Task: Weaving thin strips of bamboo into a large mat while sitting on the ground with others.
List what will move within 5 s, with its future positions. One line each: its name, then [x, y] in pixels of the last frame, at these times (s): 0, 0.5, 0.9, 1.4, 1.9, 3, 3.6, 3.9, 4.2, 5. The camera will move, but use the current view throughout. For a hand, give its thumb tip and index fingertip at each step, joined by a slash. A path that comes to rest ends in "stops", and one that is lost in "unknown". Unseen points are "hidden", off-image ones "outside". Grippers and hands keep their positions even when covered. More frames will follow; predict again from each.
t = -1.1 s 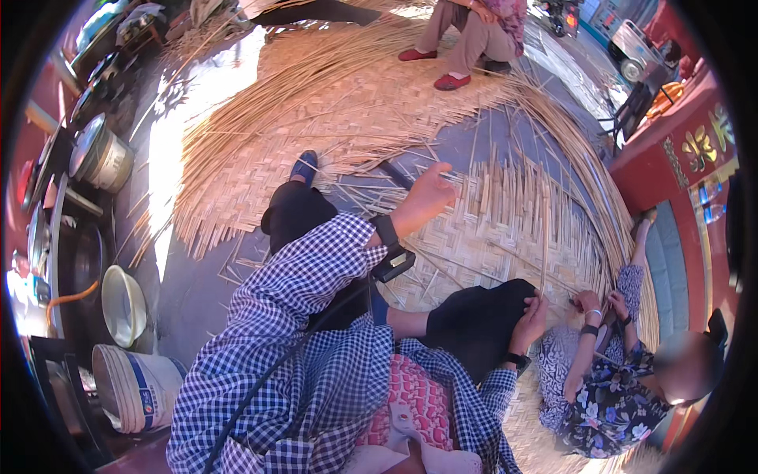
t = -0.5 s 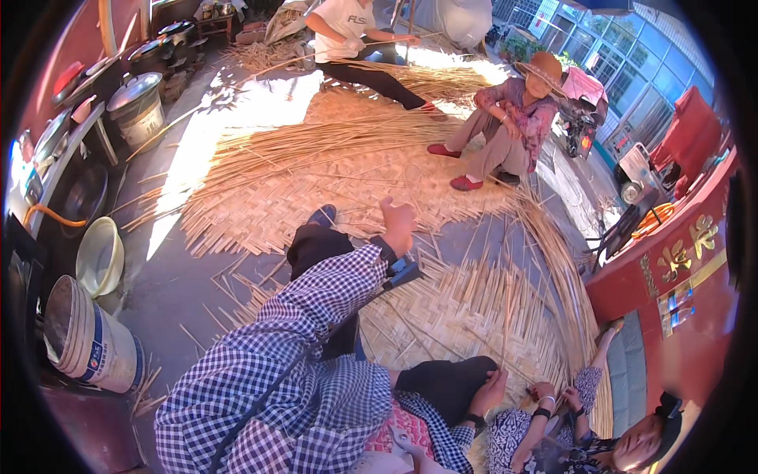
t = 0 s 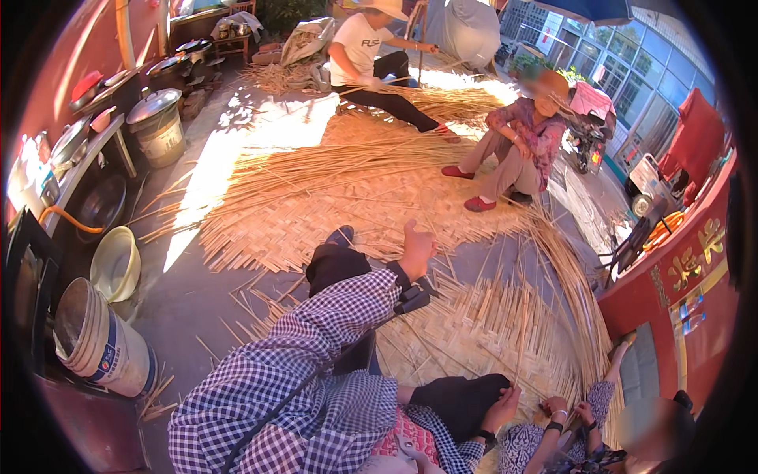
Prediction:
thin bamboo strip: [519, 358] [511, 357] [506, 353] [546, 329] [494, 378] [480, 392] [489, 376] [487, 375] [490, 376] [496, 383]
left hand: [435, 235]/[417, 220] [425, 228]/[404, 215] [429, 235]/[414, 215] [480, 271]/[470, 247] [481, 383]/[468, 393] [455, 415]/[454, 424] [460, 423]/[456, 430] stops
right hand: [512, 392]/[513, 386] [510, 390]/[511, 384] [502, 390]/[506, 381] [536, 377]/[543, 367] [486, 402]/[495, 387] [476, 415]/[482, 406] [481, 415]/[484, 408] stops

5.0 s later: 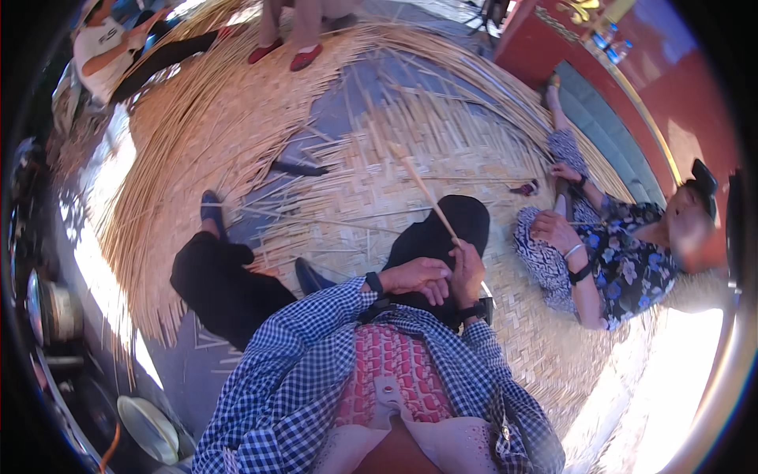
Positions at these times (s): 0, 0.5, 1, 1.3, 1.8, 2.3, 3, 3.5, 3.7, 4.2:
thin bamboo strip: [438, 211] [429, 225] [424, 225] [438, 220] [436, 204] [439, 206] [445, 199] [438, 207] [436, 206] [434, 202]
left hand: [445, 273]/[449, 282] [428, 265]/[435, 275] [427, 268]/[434, 278] [440, 270]/[445, 279] [333, 171]/[336, 172] [296, 172]/[300, 176] [372, 169]/[385, 174] [318, 145]/[299, 115] [311, 163]/[306, 115] [435, 302]/[421, 302]
right hand: [453, 255]/[456, 242] [438, 257]/[443, 242] [437, 259]/[439, 244] [453, 254]/[452, 244] [459, 252]/[454, 243] [458, 248]/[453, 240] [464, 248]/[459, 239] [459, 249]/[455, 241] stops

